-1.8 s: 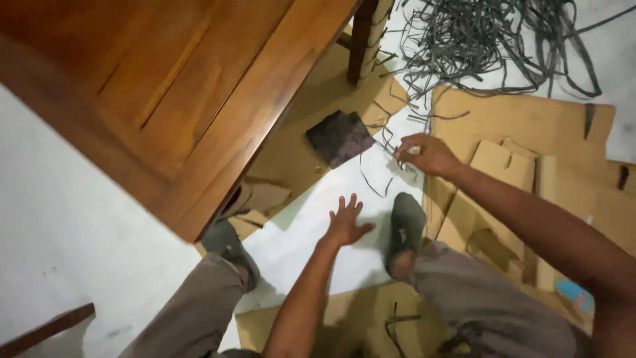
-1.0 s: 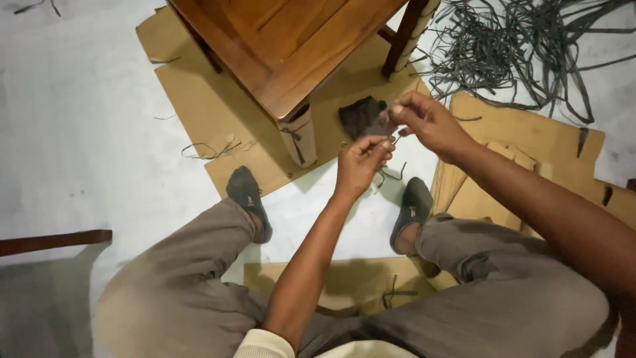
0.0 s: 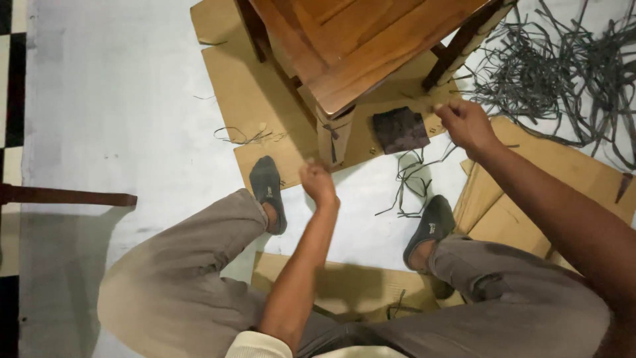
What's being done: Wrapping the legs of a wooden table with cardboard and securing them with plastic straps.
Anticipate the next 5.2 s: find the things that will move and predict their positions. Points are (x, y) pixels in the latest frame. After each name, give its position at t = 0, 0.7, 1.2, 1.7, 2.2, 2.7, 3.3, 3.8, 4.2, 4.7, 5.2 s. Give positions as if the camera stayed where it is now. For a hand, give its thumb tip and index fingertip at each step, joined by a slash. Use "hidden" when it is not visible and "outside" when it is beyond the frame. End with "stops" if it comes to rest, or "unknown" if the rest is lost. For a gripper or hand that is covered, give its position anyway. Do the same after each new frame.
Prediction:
short black plastic strap: (376, 134) (355, 137) (340, 138) (340, 152) (339, 149) (340, 153) (338, 153) (336, 154) (332, 151) stops
left hand: (321, 161)/(318, 157) (306, 118)/(307, 113) (322, 149)/(324, 150) (336, 153)/(338, 155) (339, 155)/(340, 159) (339, 158)/(340, 162) (335, 159)/(337, 161) (333, 166)/(334, 165) (323, 149)/(329, 153) (331, 149)/(334, 152) (331, 158)/(332, 148)
right hand: (437, 111)/(436, 120) (358, 109)/(356, 102) (366, 136)/(366, 142) (352, 150)/(351, 154) (343, 162)/(344, 165) (350, 156)/(350, 157) (344, 167)/(345, 157) (343, 159)/(338, 150) (336, 158)/(335, 152) (340, 152)/(341, 150) (338, 154)/(336, 149)

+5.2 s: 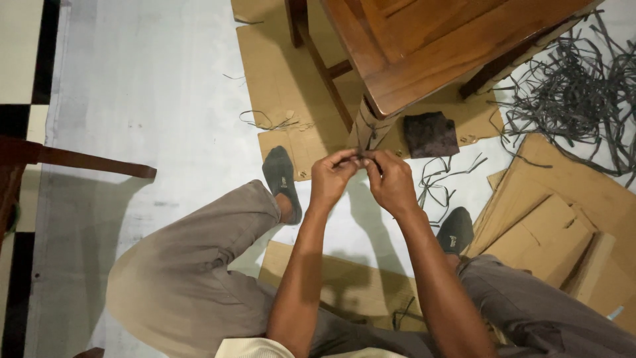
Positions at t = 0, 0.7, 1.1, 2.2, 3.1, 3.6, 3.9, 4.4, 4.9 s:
left hand: (356, 162)/(358, 151) (342, 143)/(339, 142) (342, 141)/(338, 142) (342, 132)/(342, 134) (362, 161)/(362, 160) (365, 165)/(363, 159) (357, 161)/(353, 155) (357, 159)/(356, 158) (356, 144)/(360, 148)
right hand: (368, 161)/(366, 155) (390, 149)/(393, 148) (386, 157)/(387, 151) (389, 152)/(381, 155) (365, 169)/(365, 169) (369, 153)/(371, 155) (368, 156)/(366, 150) stops

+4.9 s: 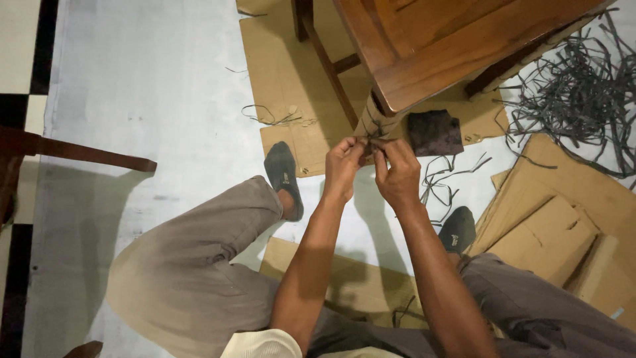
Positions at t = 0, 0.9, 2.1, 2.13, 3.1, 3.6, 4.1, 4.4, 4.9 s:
short black plastic strap: (371, 139) (372, 138) (374, 139) (374, 138) (383, 133) (379, 122) stops
left hand: (363, 140)/(367, 144) (364, 144)/(366, 145) (365, 146)/(363, 141) (365, 145)/(363, 142) (369, 149)/(367, 145) (374, 182)/(373, 181) (381, 205)/(379, 206) (381, 205)/(379, 206) (400, 182)/(398, 174)
right hand: (378, 151)/(376, 143) (377, 151)/(376, 141) (386, 145)/(387, 152) (388, 144)/(388, 152) (423, 131)/(419, 126) (424, 173)/(422, 170) (435, 194)/(438, 186) (425, 196)/(424, 181) (432, 168)/(429, 165)

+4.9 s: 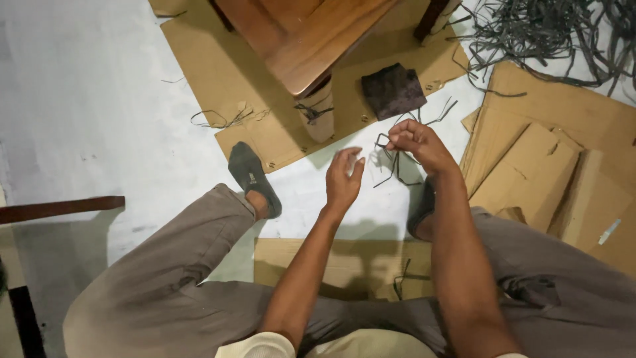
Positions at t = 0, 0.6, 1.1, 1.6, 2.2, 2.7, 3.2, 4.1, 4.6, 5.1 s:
short black plastic strap: (384, 145) (346, 149) (328, 115) (324, 114) (319, 111) (310, 137) (309, 138) (311, 134) (304, 138) (303, 133)
left hand: (364, 161)/(361, 152) (343, 146)/(348, 149) (287, 119)/(290, 127) (295, 85)/(298, 64) (308, 120)/(307, 117) (316, 130)/(318, 132) (324, 134)/(326, 135) (322, 142)/(325, 140) (316, 139)/(315, 141) (309, 123)/(317, 128)
right hand: (394, 138)/(393, 135) (364, 143)/(362, 147) (388, 105)/(387, 111) (361, 86)/(357, 69) (361, 111)/(357, 108) (336, 132)/(337, 136) (323, 144)/(325, 147) (325, 127)/(329, 124) (328, 133)/(325, 126) (323, 135)/(319, 126)

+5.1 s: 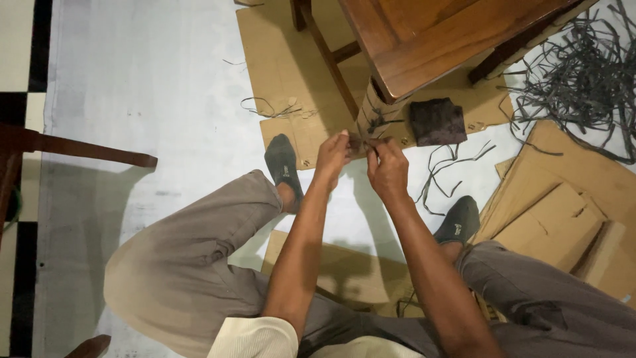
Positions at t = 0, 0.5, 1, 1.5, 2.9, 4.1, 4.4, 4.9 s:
left hand: (351, 135)/(357, 142) (347, 133)/(360, 136) (359, 149)/(363, 141) (350, 143)/(349, 138) (354, 153)/(354, 147) (358, 141)/(356, 140) stops

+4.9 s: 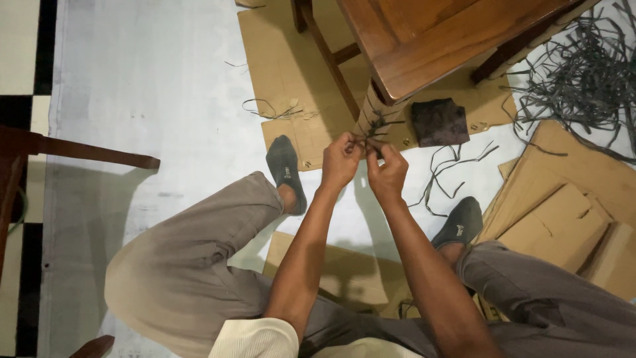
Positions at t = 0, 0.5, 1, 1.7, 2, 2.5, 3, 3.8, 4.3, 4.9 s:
short black plastic strap: hidden hidden hidden hidden (424, 193) (424, 193) (424, 193) (424, 193) (436, 192) (419, 162)
left hand: (360, 143)/(360, 142) (359, 144)/(359, 142) (359, 146)/(362, 142) (359, 143)/(359, 140) (354, 139)/(355, 136) (349, 135)/(351, 131) (361, 145)/(360, 143) (363, 141)/(358, 137) (369, 153)/(363, 149) (386, 184)/(383, 184)
right hand: (371, 147)/(372, 139) (370, 149)/(370, 141) (369, 148)/(369, 143) (370, 149)/(370, 142) (373, 151)/(372, 144) (372, 153)/(376, 154) (367, 159)/(369, 162) (369, 168)/(369, 169) (412, 186)/(414, 185) (412, 185)/(410, 182)

